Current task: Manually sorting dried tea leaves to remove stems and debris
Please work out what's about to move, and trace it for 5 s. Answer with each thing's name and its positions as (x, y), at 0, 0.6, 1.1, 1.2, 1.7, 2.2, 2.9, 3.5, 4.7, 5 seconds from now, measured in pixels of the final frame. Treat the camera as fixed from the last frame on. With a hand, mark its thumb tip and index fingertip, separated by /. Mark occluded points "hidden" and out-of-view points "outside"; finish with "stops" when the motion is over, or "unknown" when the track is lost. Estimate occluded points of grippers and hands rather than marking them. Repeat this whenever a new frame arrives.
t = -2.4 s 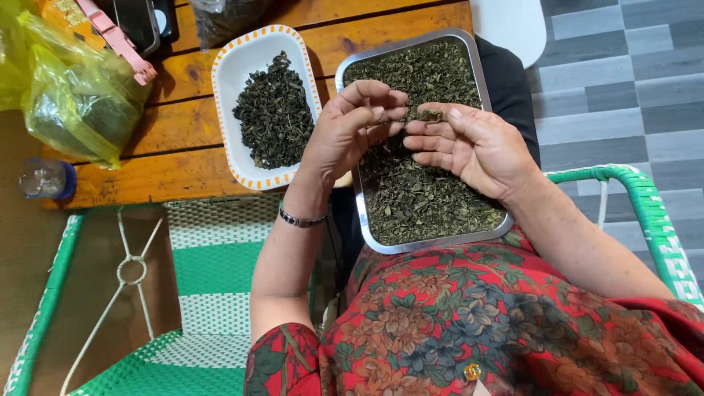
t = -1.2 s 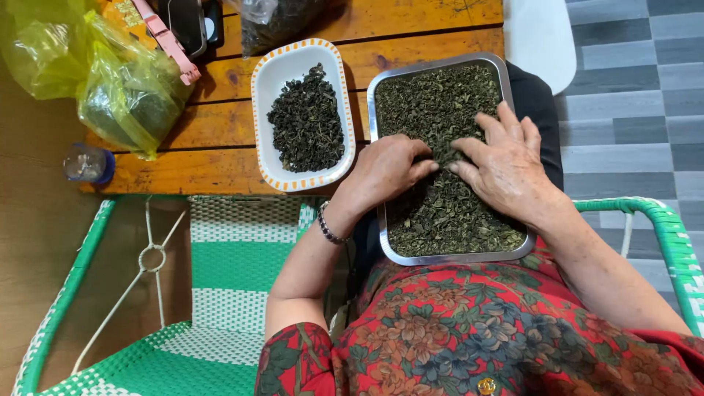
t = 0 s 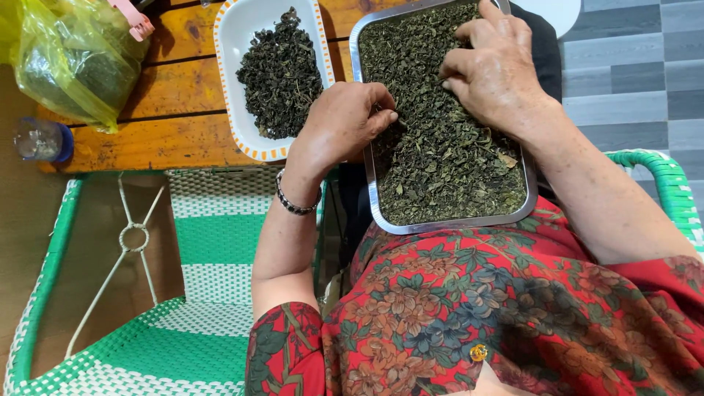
left hand: (393, 116)/(393, 111) (409, 124)/(406, 117) (436, 159)/(448, 144) (435, 148)/(447, 140) (409, 105)/(412, 87) (391, 109)/(393, 103) (401, 117)/(403, 110) (431, 140)/(429, 136) (419, 103)/(417, 108) (402, 94)/(402, 89)
right hand: (445, 84)/(446, 73) (465, 74)/(467, 71) (481, 159)/(480, 104) (476, 138)/(475, 91) (481, 94)/(483, 82) (433, 129)/(429, 120) (428, 132)/(429, 123) (465, 103)/(475, 112) (487, 124)/(487, 117) (473, 149)/(470, 133)

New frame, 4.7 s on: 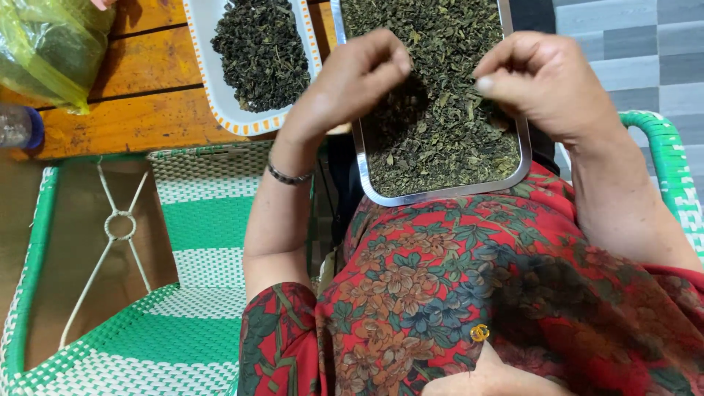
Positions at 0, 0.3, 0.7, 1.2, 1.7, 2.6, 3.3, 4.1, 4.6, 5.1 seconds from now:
small bunch of dried tea stems and leaf bits: hidden hidden hidden hidden hidden hidden hidden (468, 96) (471, 89) (474, 82)
left hand: (406, 63)/(404, 69) (387, 53)/(386, 47) (378, 58)/(391, 48) (422, 98)/(427, 100) (448, 117)/(444, 111) (427, 98)/(425, 102) (407, 81)/(406, 83) (423, 72)/(414, 76) (402, 57)/(408, 49) (403, 78)/(405, 78)
right hand: (477, 85)/(478, 76) (463, 114)/(461, 97) (464, 106)/(464, 99) (468, 112)/(466, 107) (464, 118)/(475, 107) (468, 97)/(470, 96) (448, 115)/(447, 105) (458, 91)/(456, 84) (435, 101)/(444, 100) (472, 66)/(470, 62)

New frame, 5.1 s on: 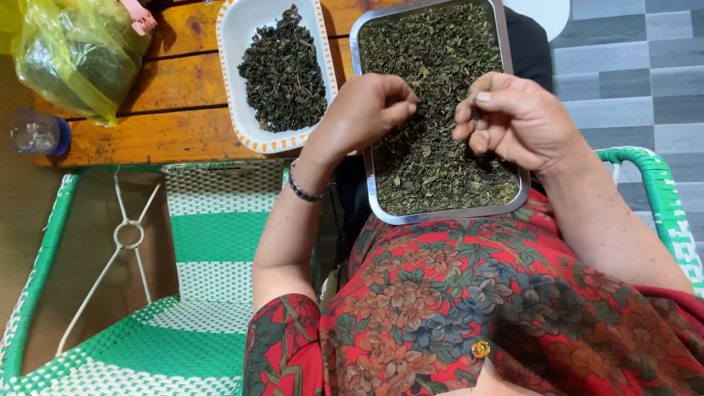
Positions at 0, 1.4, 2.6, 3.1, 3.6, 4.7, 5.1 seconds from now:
left hand: (412, 109)/(414, 108) (336, 95)/(341, 93) (350, 103)/(344, 112) (340, 148)/(342, 134) (355, 138)/(357, 93) (357, 156)/(358, 152) (258, 71)/(262, 83)
right hand: (474, 101)/(473, 98) (415, 108)/(408, 85) (474, 129)/(471, 113) (477, 125)/(472, 113) (473, 130)/(467, 117) (479, 122)/(468, 114) (288, 34)/(347, 34)

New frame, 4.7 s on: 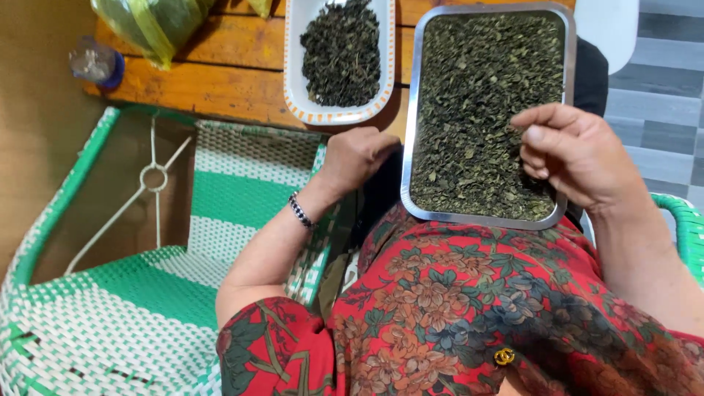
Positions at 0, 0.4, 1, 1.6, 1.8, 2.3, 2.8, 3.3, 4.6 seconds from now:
left hand: (394, 148)/(396, 144) (325, 43)/(325, 55) (340, 51)/(349, 41) (391, 64)/(392, 60) (398, 63)/(392, 49) (395, 70)/(388, 62) (397, 76)/(385, 68) (470, 94)/(473, 54) (461, 95)/(462, 89)
right hand: (526, 137)/(517, 127) (366, 12)/(422, 23) (523, 81)/(536, 52) (526, 122)/(539, 85) (527, 125)/(539, 90) (527, 128)/(541, 92) (529, 135)/(544, 99) (516, 149)/(539, 105) (527, 138)/(540, 112)

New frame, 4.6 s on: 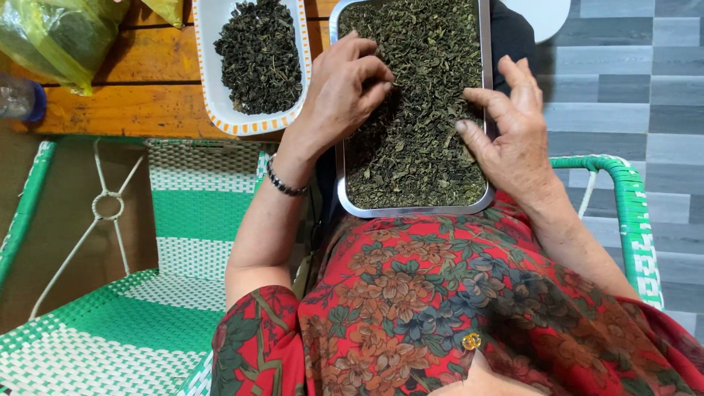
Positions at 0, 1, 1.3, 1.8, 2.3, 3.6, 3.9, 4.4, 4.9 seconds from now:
left hand: (389, 84)/(389, 78) (378, 109)/(375, 92) (381, 105)/(378, 90) (391, 118)/(390, 110) (373, 107)/(374, 90) (394, 85)/(392, 87) (394, 87)/(390, 84) (380, 72)/(378, 74) (371, 74)/(372, 59)
right hand: (460, 120)/(468, 92) (412, 34)/(421, 38) (439, 26)/(435, 35) (432, 51)/(432, 56) (414, 70)/(422, 70) (412, 121)/(408, 114) (411, 121)/(412, 114) (419, 117)/(422, 113) (428, 110)/(426, 108)

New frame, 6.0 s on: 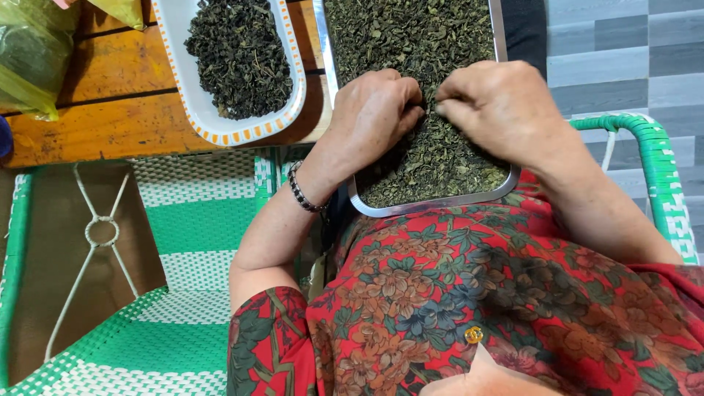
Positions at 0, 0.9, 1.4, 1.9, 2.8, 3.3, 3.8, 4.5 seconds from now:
left hand: (418, 109)/(413, 103) (399, 66)/(388, 76) (400, 66)/(392, 75) (403, 84)/(391, 85) (424, 97)/(416, 98) (405, 79)/(397, 86) (390, 92)/(380, 87) (384, 80)/(377, 75)
right hand: (439, 106)/(440, 97) (457, 81)/(455, 72) (469, 66)/(456, 78) (461, 102)/(450, 95) (456, 89)/(454, 88) (469, 64)/(474, 67) (468, 75)/(467, 60) (429, 51)/(447, 50)

